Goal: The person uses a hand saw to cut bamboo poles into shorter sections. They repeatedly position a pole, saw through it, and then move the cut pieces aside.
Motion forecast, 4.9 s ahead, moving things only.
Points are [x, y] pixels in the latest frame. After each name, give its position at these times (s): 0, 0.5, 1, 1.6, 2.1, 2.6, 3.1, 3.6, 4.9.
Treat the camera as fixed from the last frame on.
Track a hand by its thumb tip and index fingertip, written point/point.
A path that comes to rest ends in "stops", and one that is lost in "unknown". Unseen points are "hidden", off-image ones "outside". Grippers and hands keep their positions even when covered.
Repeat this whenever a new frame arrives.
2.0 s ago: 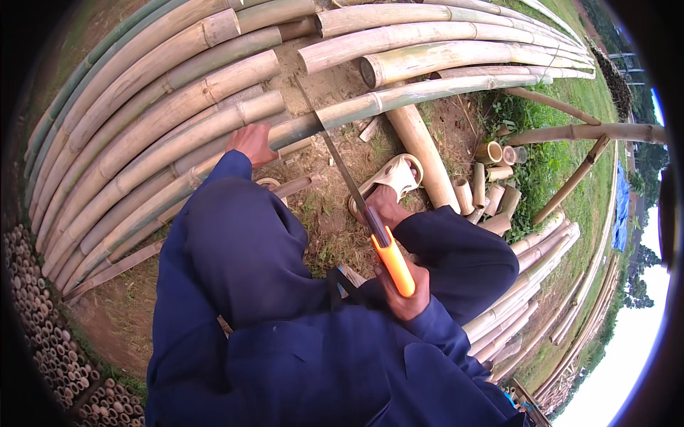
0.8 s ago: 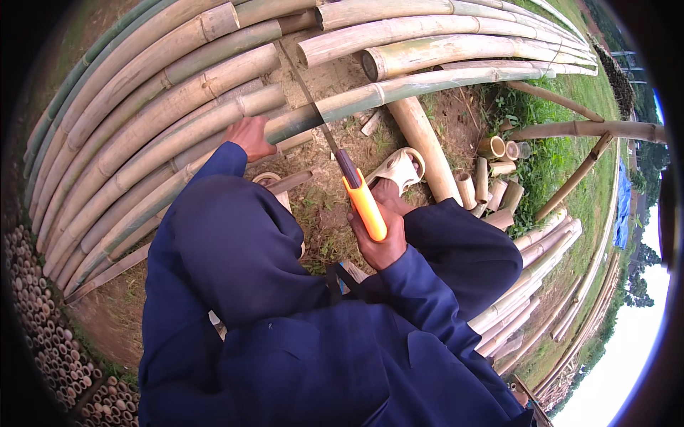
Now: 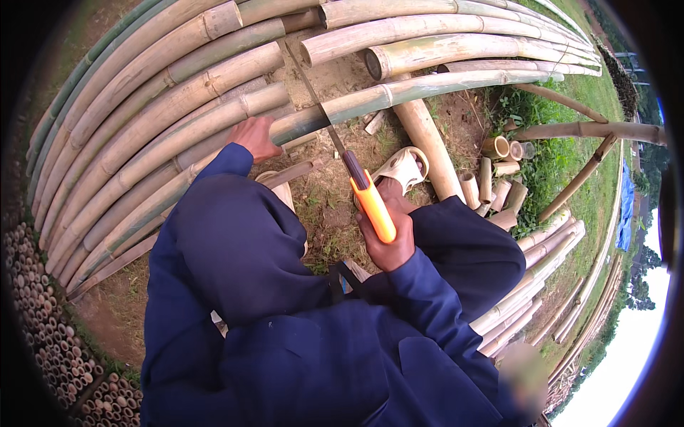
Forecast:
hand saw with orange handle: [349, 162] [346, 152] [352, 168] [389, 243] [390, 242] [394, 250] [384, 231] [364, 205] [356, 175]
right hand: [359, 216]/[364, 212] [359, 214]/[363, 212] [362, 225]/[366, 217] [399, 296]/[398, 278] [401, 295]/[400, 279] [402, 297]/[403, 283] [391, 285]/[395, 277] [375, 256]/[375, 245] [365, 228]/[368, 215]

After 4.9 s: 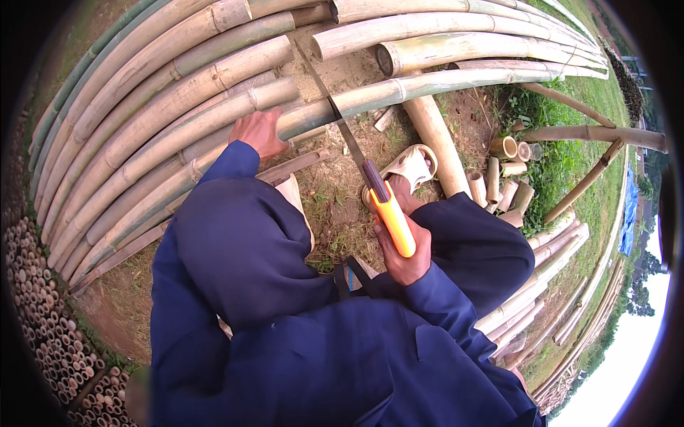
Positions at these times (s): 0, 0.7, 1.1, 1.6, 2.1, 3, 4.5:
hand saw with orange handle: [369, 173] [370, 165] [374, 163] [453, 165] [418, 227] [413, 230] [376, 213]
long green bamboo pole: [187, 176] [189, 180] [186, 182] [181, 190] [170, 193] [180, 207] [194, 194]
left hand: [281, 146]/[273, 125] [282, 150]/[275, 126] [280, 150]/[272, 124] [279, 151]/[270, 131] [299, 131]/[287, 115] [307, 159]/[296, 141] [304, 157]/[285, 135]
right hand: [376, 227]/[380, 214] [378, 217]/[383, 207] [382, 223]/[388, 212] [442, 240]/[453, 216] [426, 291]/[432, 274] [423, 296]/[428, 276] [378, 273]/[382, 259]

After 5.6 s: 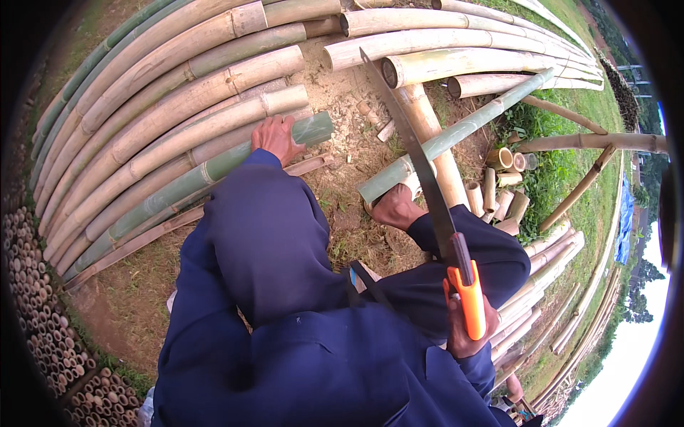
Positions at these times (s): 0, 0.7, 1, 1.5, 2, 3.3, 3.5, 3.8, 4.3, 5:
hand saw with orange handle: [450, 237] [458, 294] [464, 254] [469, 185] stops
long green bamboo pole: [195, 181] [254, 157] [302, 144] stops
shorter green bamboo section: [462, 130] [462, 130] [462, 130] [462, 130] [471, 124] [560, 241] [547, 274] [543, 290] [539, 298] [520, 340]
left hand: [300, 146]/[287, 127] [239, 162]/[228, 144] [236, 184]/[223, 169] [231, 188]/[221, 178] [204, 203]/[202, 196] [449, 173]/[460, 151] [527, 234]/[533, 210] [522, 288]/[506, 253] [493, 322]/[498, 298] [444, 367]/[455, 335]
right hand: [452, 298]/[458, 287] [453, 302]/[460, 299] [430, 286]/[438, 281] [551, 187]/[550, 181] [427, 138]/[442, 163] [535, 277]/[529, 270] [497, 333]/[507, 319] [445, 369]/[468, 356] [433, 367]/[475, 348] [430, 359]/[445, 360]

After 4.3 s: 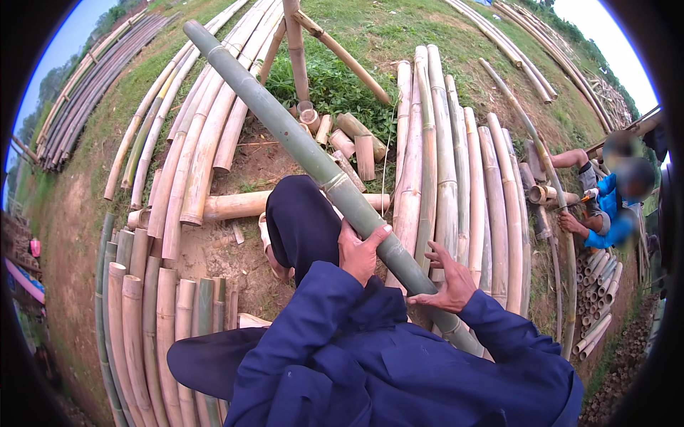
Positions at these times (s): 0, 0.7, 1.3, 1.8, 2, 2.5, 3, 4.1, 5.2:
long green bamboo pole: [204, 310] [204, 310] [204, 310] [204, 310] [204, 310] [204, 310] [204, 310] [204, 310] [202, 397]
shorter green bamboo section: [337, 187] [438, 190] [446, 193] [447, 189] [452, 179] [460, 189] stops
left hand: [387, 226]/[371, 211] [425, 291]/[411, 259] [433, 294]/[434, 247] [427, 278]/[421, 235] [423, 270]/[419, 230] [336, 233]/[332, 201] [249, 239]/[251, 237] [203, 394]/[188, 394] [218, 412]/[235, 401]
right hand: [411, 304]/[433, 243] [432, 291]/[448, 271] [431, 251]/[450, 244] [435, 227]/[457, 221] [440, 196]/[458, 196] [434, 236]/[456, 218] [467, 275]/[471, 275] [187, 262]/[185, 245] [193, 242]/[199, 238]

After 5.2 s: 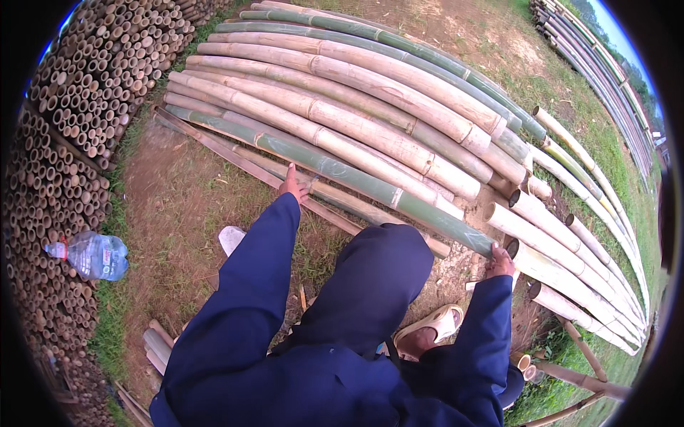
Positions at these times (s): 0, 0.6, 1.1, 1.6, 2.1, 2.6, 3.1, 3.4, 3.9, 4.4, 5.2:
long green bamboo pole: [321, 163] [340, 162] [424, 85] [463, 43] stops
thin tan and green bamboo pole: [321, 190] [321, 190] [321, 190] [321, 190] [321, 190] [321, 190] [321, 190] [321, 190] [309, 173] [310, 162] [394, 106]
left hand: [290, 163]/[296, 181] [319, 143]/[332, 149] [383, 68]/[372, 74] [273, 182]/[280, 171] [300, 212]/[309, 203] [311, 214]/[318, 208] [314, 209]/[314, 205] [340, 215]/[336, 204] [323, 233]/[323, 218] [283, 171]/[299, 185] [372, 92]/[381, 106]
right hand: [495, 242]/[495, 251] [520, 299]/[517, 307] [548, 227]/[543, 236] [549, 124]/[550, 121] [486, 226]/[481, 230] [456, 249]/[462, 249] [446, 248]/[450, 258] [442, 251]/[449, 258] [447, 248]/[446, 255] [474, 238]/[474, 247] [522, 289]/[515, 295]

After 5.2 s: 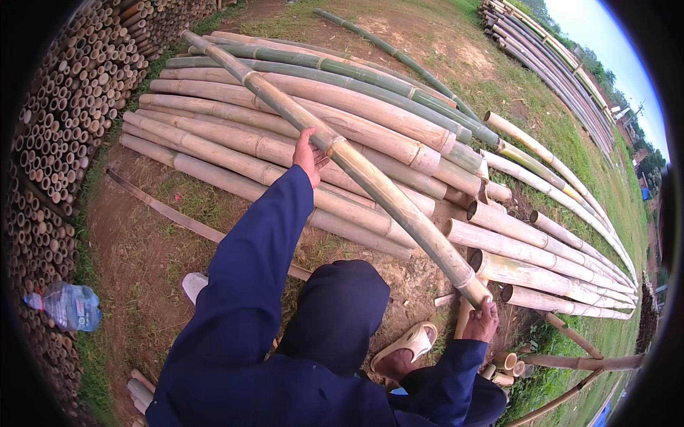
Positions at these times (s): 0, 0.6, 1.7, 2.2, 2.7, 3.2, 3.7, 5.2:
thin tan and green bamboo pole: [331, 143] [401, 80] [430, 66] stops
pale cream bamboo pole: [262, 173] [262, 173] [269, 185] [288, 208] [357, 138] [406, 90] [432, 78] [432, 78]
greyish tan bamboo pole: [251, 190] [251, 190] [251, 190] [251, 190] [251, 190] [251, 190] [251, 190] [310, 222]
left hand: [312, 126]/[323, 138] [298, 169]/[291, 159] [266, 220]/[269, 225] [265, 190]/[278, 195] [327, 110]/[338, 119] [346, 138]/[338, 132] [294, 210]/[291, 197] [281, 198]/[288, 200]
right hand: [491, 297]/[484, 304] [525, 169]/[525, 161] [412, 240]/[408, 249] [445, 286]/[443, 301] [498, 286]/[486, 288] [518, 174]/[516, 168] [478, 225]/[478, 218] [490, 293]/[486, 302]

